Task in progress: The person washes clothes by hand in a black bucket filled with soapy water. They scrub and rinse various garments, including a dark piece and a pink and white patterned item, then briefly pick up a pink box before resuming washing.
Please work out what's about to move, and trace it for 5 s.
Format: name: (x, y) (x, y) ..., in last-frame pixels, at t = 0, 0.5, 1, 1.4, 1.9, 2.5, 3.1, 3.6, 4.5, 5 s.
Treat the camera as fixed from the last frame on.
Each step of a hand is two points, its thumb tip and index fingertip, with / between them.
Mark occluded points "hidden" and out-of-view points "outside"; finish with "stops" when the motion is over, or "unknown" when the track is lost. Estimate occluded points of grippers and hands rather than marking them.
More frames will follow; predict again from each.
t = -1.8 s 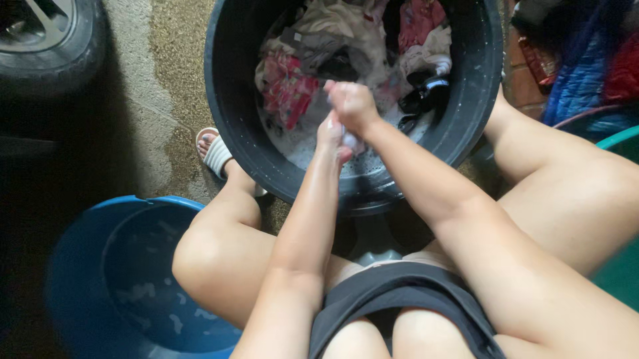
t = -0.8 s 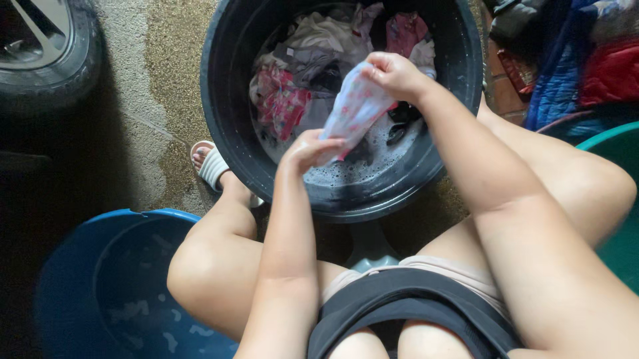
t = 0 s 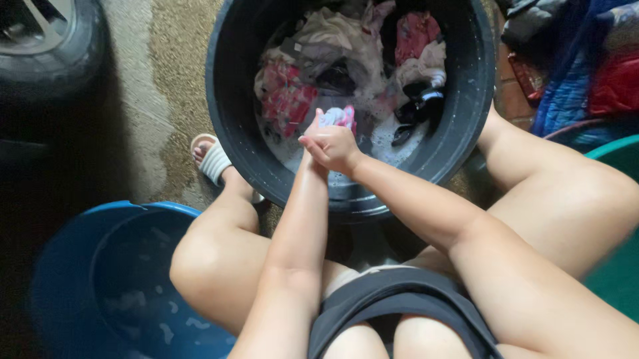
white and pink patterned garment: (338, 119) (341, 143) (342, 150) (329, 142) (330, 130) (326, 122) (343, 127) (345, 140) (329, 95) (350, 118)
left hand: (320, 108)/(334, 119) (348, 170)/(339, 166) (330, 126)/(332, 129) (318, 136)/(317, 139) (302, 106)/(327, 112) (315, 111)/(328, 112) (326, 126)/(336, 122) (329, 129)/(336, 123) (318, 66)/(315, 58) (338, 102)/(355, 100)
right hand: (307, 146)/(316, 151) (356, 172)/(353, 162) (356, 144)/(353, 123) (335, 145)/(338, 140) (343, 108)/(325, 107) (307, 138)/(310, 138) (347, 108)/(340, 109) (368, 105)/(367, 93) outside (549, 32)/(551, 28)

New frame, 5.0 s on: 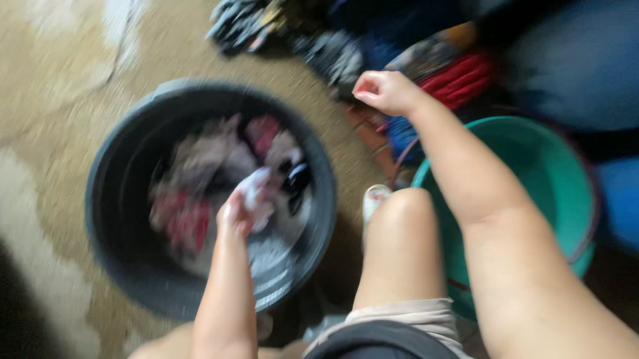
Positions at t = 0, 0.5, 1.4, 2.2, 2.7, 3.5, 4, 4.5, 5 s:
white and pink patterned garment: (256, 197) (221, 189) (227, 160) (222, 187) (230, 190) (234, 191) (231, 188) (234, 187) (251, 169)
pink detergent packet: hidden hidden (543, 27) (256, 186) (256, 186) (259, 194) (266, 186) (358, 120) outside
left hand: (238, 191)/(254, 181) (205, 166)/(210, 159) (212, 175)/(203, 173) (228, 190)/(229, 184) (230, 190)/(234, 183) (232, 191)/(234, 184) (227, 190)/(229, 181) (210, 197)/(215, 186) (235, 171)/(234, 161)
right hand: (357, 94)/(357, 91) outside (576, 19)/(579, 12) (271, 179)/(272, 176) (267, 180)/(270, 176) (273, 193)/(274, 189) (282, 186)/(281, 184) (363, 133)/(366, 125) outside

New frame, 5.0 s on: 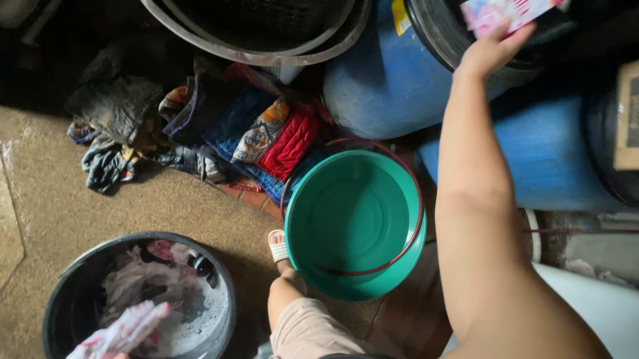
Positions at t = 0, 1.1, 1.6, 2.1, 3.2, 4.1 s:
white and pink patterned garment: (122, 330) (117, 351) outside outside (137, 347) (161, 346)
left hand: (96, 351)/(98, 333) outside outside outside (122, 343)/(135, 336) (140, 344)/(155, 325)
right hand: (509, 21)/(533, 14) (396, 60)/(407, 51) (138, 296)/(150, 307) outside outside (133, 340)/(138, 342)

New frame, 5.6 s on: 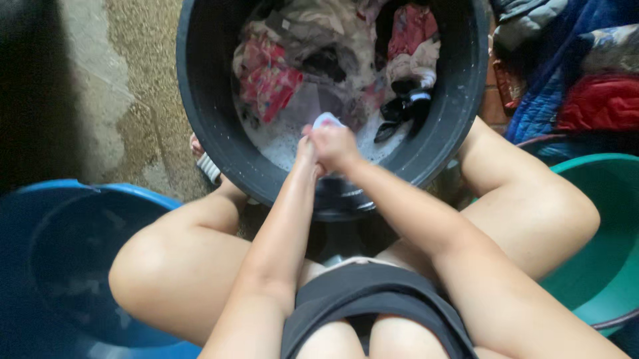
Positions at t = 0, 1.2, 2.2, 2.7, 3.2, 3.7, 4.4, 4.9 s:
white and pink patterned garment: (326, 124) (333, 118) (304, 126) (320, 117) (313, 123) (322, 130) (327, 129) (300, 127)
left hand: (324, 126)/(332, 132) (324, 119)/(335, 120) (285, 116)/(296, 116) (307, 117)/(308, 119) (325, 127)/(331, 132) (333, 121)/(341, 123) (321, 119)/(335, 118) (291, 119)/(285, 106)
right hand: (318, 123)/(317, 128) (327, 121)/(326, 126) (340, 138)/(334, 147) (335, 109)/(332, 117) (313, 127)/(312, 126) (321, 115)/(321, 119) (332, 106)/(332, 116) (364, 132)/(360, 139)

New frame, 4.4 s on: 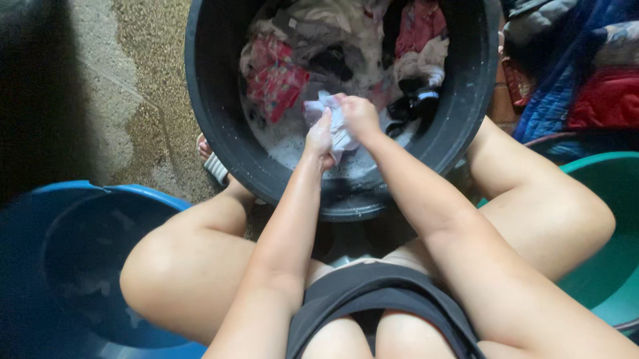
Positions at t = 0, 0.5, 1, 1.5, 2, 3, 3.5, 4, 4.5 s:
white and pink patterned garment: (333, 122) (306, 120) (326, 117) (334, 109) (349, 106) (339, 123) (327, 117) (338, 109) (356, 103)
left hand: (327, 111)/(342, 110) (296, 111)/(290, 98) (310, 104)/(327, 103) (333, 110)/(337, 121) (343, 106)/(343, 118) (346, 107)/(349, 115) (325, 87)/(331, 104) (327, 101)/(343, 106) (340, 112)/(352, 114)
right hand: (339, 98)/(339, 108) (371, 124)/(367, 131) (344, 97)/(334, 98) (326, 107)/(325, 107) (356, 79)/(350, 91) (358, 122)/(348, 112) (317, 130)/(319, 129) (315, 124)/(322, 128) (349, 54)/(349, 63)

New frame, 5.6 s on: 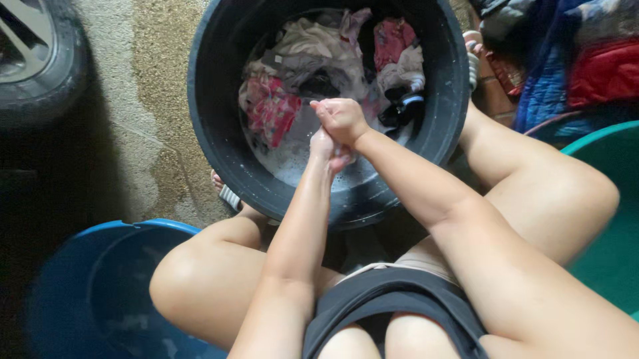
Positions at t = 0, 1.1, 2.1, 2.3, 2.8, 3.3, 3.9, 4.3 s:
white and pink patterned garment: (337, 142) (319, 120) (336, 147) (333, 128) (311, 121) (324, 138) (342, 140) (333, 129)
left hand: (327, 117)/(338, 126) (272, 99)/(300, 100) (323, 124)/(333, 123) (313, 129)/(323, 122) (252, 114)/(273, 104) (318, 125)/(334, 124) (329, 115)/(341, 118) (329, 124)/(331, 127)
right hand: (308, 146)/(310, 146) (355, 130)/(351, 123) (309, 100)/(317, 107) (342, 85)/(352, 72) (356, 122)/(355, 123) (310, 131)/(310, 129) (331, 100)/(330, 99) (334, 132)/(327, 115)

